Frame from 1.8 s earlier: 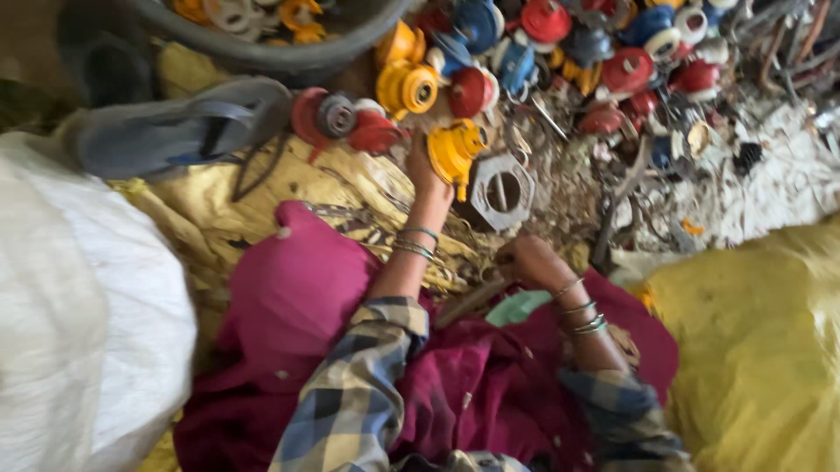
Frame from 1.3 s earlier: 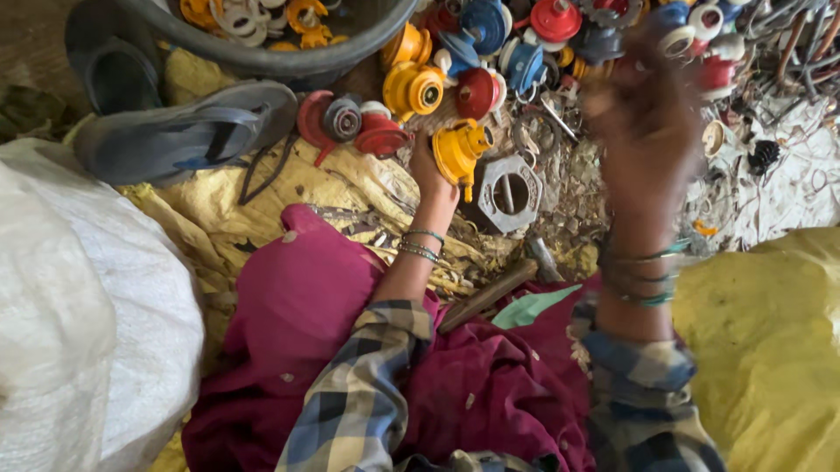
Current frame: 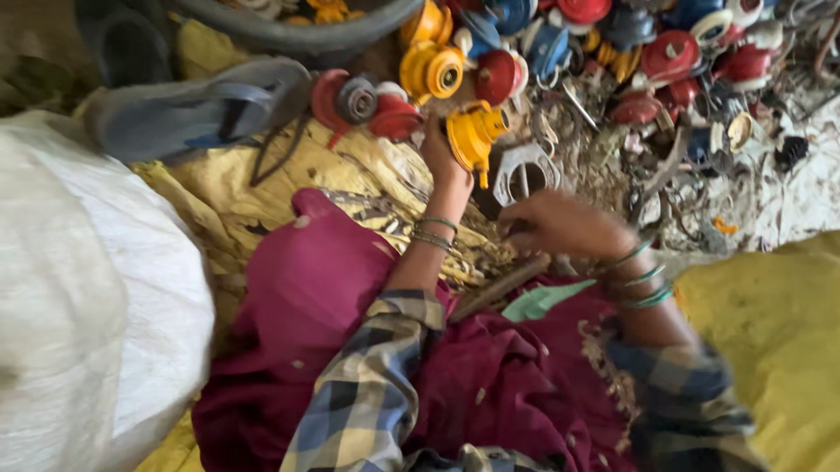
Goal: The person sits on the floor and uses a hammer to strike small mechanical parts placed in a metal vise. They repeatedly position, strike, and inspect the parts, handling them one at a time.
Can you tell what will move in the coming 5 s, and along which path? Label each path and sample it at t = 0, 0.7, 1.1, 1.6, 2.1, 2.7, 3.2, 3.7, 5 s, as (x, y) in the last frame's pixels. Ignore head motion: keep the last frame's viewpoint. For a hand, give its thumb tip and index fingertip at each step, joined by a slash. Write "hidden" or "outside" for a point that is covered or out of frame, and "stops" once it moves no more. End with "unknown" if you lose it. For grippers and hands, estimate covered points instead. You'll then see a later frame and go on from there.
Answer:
yellow gas regulator: (474, 135) (472, 126) (513, 152) (553, 190) (508, 188) (521, 207) (530, 223) (532, 210) (471, 186)
left hand: (427, 100)/(445, 95) (426, 101)/(446, 90) (504, 125)/(508, 121) (555, 209)/(558, 177) (498, 158)/(518, 145) (511, 175)/(539, 171) (514, 172)/(539, 183) (542, 205)/(533, 177) (466, 162)/(456, 177)
right hand: (514, 238)/(507, 228) (587, 230)/(588, 215) (591, 232)/(595, 223) (600, 238)/(605, 227) (575, 238)/(582, 228) (545, 246)/(584, 214) (536, 242)/(569, 206) (535, 227)/(555, 212) (493, 270)/(481, 274)

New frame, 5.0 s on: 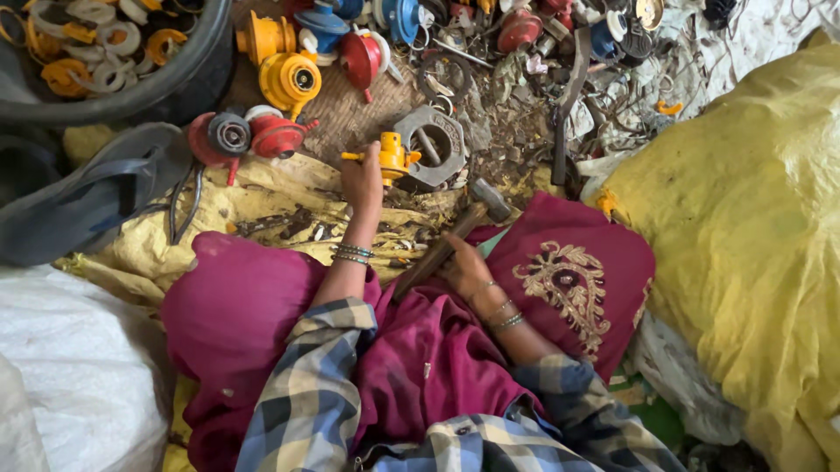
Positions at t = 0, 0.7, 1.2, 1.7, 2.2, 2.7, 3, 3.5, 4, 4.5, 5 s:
hammer with wooden handle: (449, 243) (459, 232) (426, 219) (418, 212) (493, 222) (450, 226) (438, 222) (520, 195) (476, 215) (486, 194) (502, 203)
left hand: (373, 137)/(376, 155) (364, 138)/(382, 162) (379, 136)/(392, 153) (376, 134)/(383, 158) (370, 136)/(378, 140) (370, 147)/(383, 166) (369, 149)/(384, 170) (370, 146)/(387, 174) (370, 143)/(383, 169) (368, 147)/(380, 166) (352, 142)/(369, 150)
right hand: (445, 228)/(437, 236) (456, 244)/(479, 202) (440, 228)/(463, 182) (445, 221)/(449, 179) (484, 226)/(500, 200) (452, 228)/(472, 201) (443, 222)/(459, 197) (539, 210)/(558, 178) (483, 206)/(491, 199) (466, 214)/(485, 189) (504, 208)/(512, 195)

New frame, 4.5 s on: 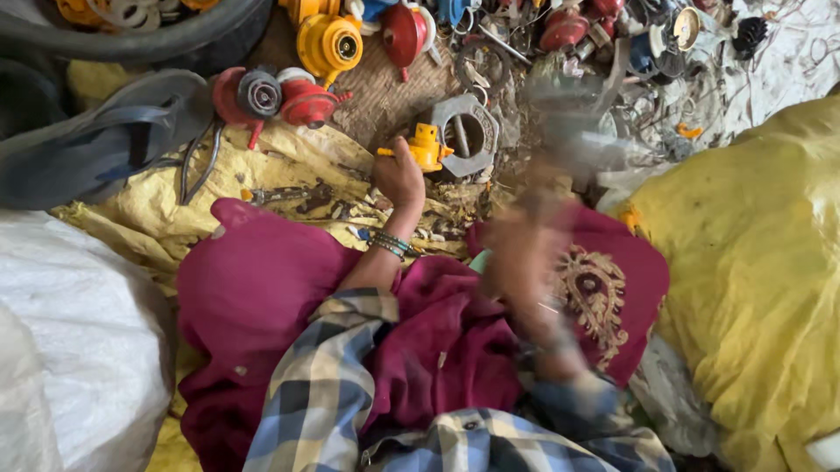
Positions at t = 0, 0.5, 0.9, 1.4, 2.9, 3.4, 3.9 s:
yellow gas regulator: (424, 148) (410, 139) (414, 150) (417, 147) (443, 141) (448, 145) (396, 126)
hammer with wooden handle: (545, 197) (558, 207) (598, 196) (479, 210) (457, 295) stops
small orange plastic knob piece: hidden hidden hidden hidden (474, 158) (475, 175) (485, 189)
left hand: (398, 126)/(404, 147) (381, 118)/(396, 130) (390, 127)/(399, 156) (392, 127)/(404, 149) (418, 115)/(438, 114) (423, 106)/(450, 118) (350, 85)/(368, 87)
right hand: (496, 210)/(519, 188) (538, 210)/(547, 198) (556, 220)/(572, 200) (462, 205)/(479, 195) (484, 163)/(480, 166) (481, 177)/(479, 201) (485, 194)/(494, 199)

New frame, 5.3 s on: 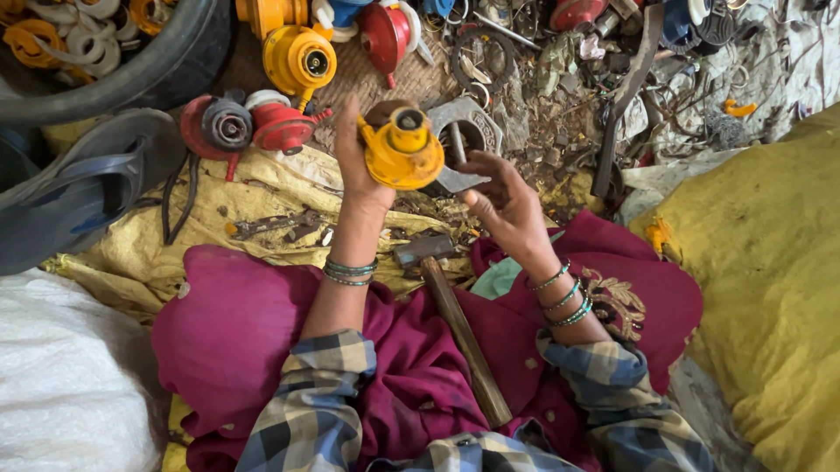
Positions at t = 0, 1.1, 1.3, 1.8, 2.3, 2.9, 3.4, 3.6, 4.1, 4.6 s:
yellow gas regulator: (403, 149) (490, 175) (491, 172) (434, 181) (447, 155) (418, 142) (438, 148) (430, 142) (441, 143) (443, 141)
hammer with wooden handle: (459, 326) (459, 326) (459, 326) (459, 326) (459, 326) (459, 326) (456, 323) (459, 320) (503, 255) (526, 231)
left hand: (347, 97)/(398, 100) (440, 148)/(459, 120) (458, 179)/(480, 130) (417, 163)/(415, 156) (438, 139)/(421, 132) (380, 111)/(398, 130) (425, 123)/(412, 137) (411, 120)/(407, 135) (413, 123)/(411, 138) (417, 120)/(414, 139)
right hand: (465, 196)/(476, 150) (526, 163)/(481, 172) (516, 165)/(478, 188) (449, 205)/(464, 211) (463, 173)/(471, 154) (485, 210)/(487, 199) (436, 264)/(442, 265) (427, 268)/(429, 291) (485, 251)/(503, 225) (503, 224)/(530, 197)

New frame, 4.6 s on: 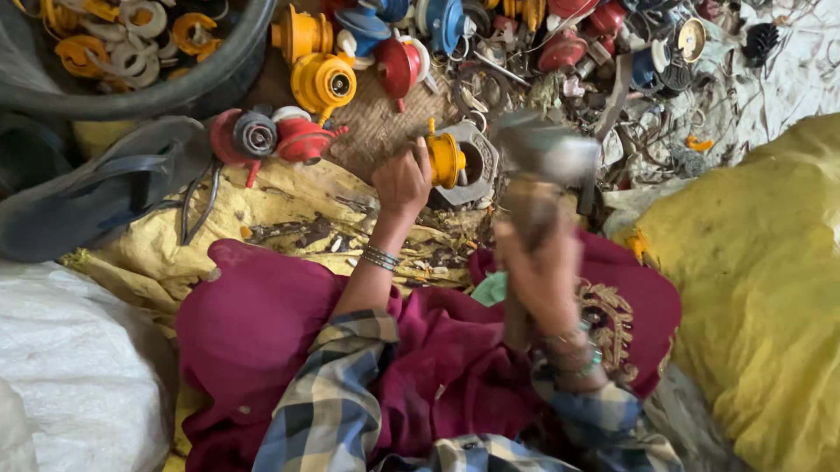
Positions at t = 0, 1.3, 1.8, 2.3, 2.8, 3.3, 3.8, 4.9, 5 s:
hammer with wooden handle: (530, 229) (640, 221) (520, 238) (486, 247) (608, 203) (757, 252) (499, 244) (493, 251) (492, 251)
left hand: (422, 140)/(418, 158) (420, 142)/(416, 160) (426, 142)/(419, 161) (431, 138)/(424, 153) (421, 143)/(417, 161) (418, 145)/(414, 163) (416, 145)/(411, 168) (409, 139)/(406, 138) (410, 139)/(405, 137)
right hand: (505, 230)/(529, 206) (601, 228)/(627, 191) (506, 233)/(518, 220) (463, 228)/(484, 203) (543, 193)/(566, 182) (790, 265)/(773, 195) (484, 240)/(498, 240) (473, 240)/(482, 245) (473, 240)/(483, 245)

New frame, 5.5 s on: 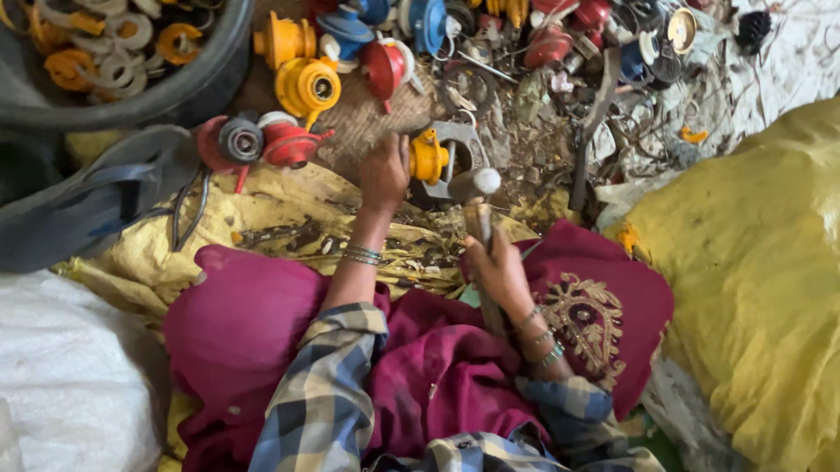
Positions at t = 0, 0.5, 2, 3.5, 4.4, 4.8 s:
yellow gas regulator: (427, 156) (431, 157) (435, 154) (410, 153) (417, 176) (424, 173)
hammer with wooden handle: (483, 249) (515, 212) (492, 240) (501, 247) (488, 257) (488, 257)
left hand: (407, 135)/(399, 144) (412, 135)/(404, 144) (417, 140)/(407, 141) (393, 136)/(380, 138) (399, 136)/(391, 170) (402, 133)/(403, 152)
right hand: (472, 238)/(479, 232) (496, 216)/(513, 203) (480, 228)/(491, 214) (494, 226)/(495, 230) (476, 227)/(480, 235) (475, 229)/(481, 238)

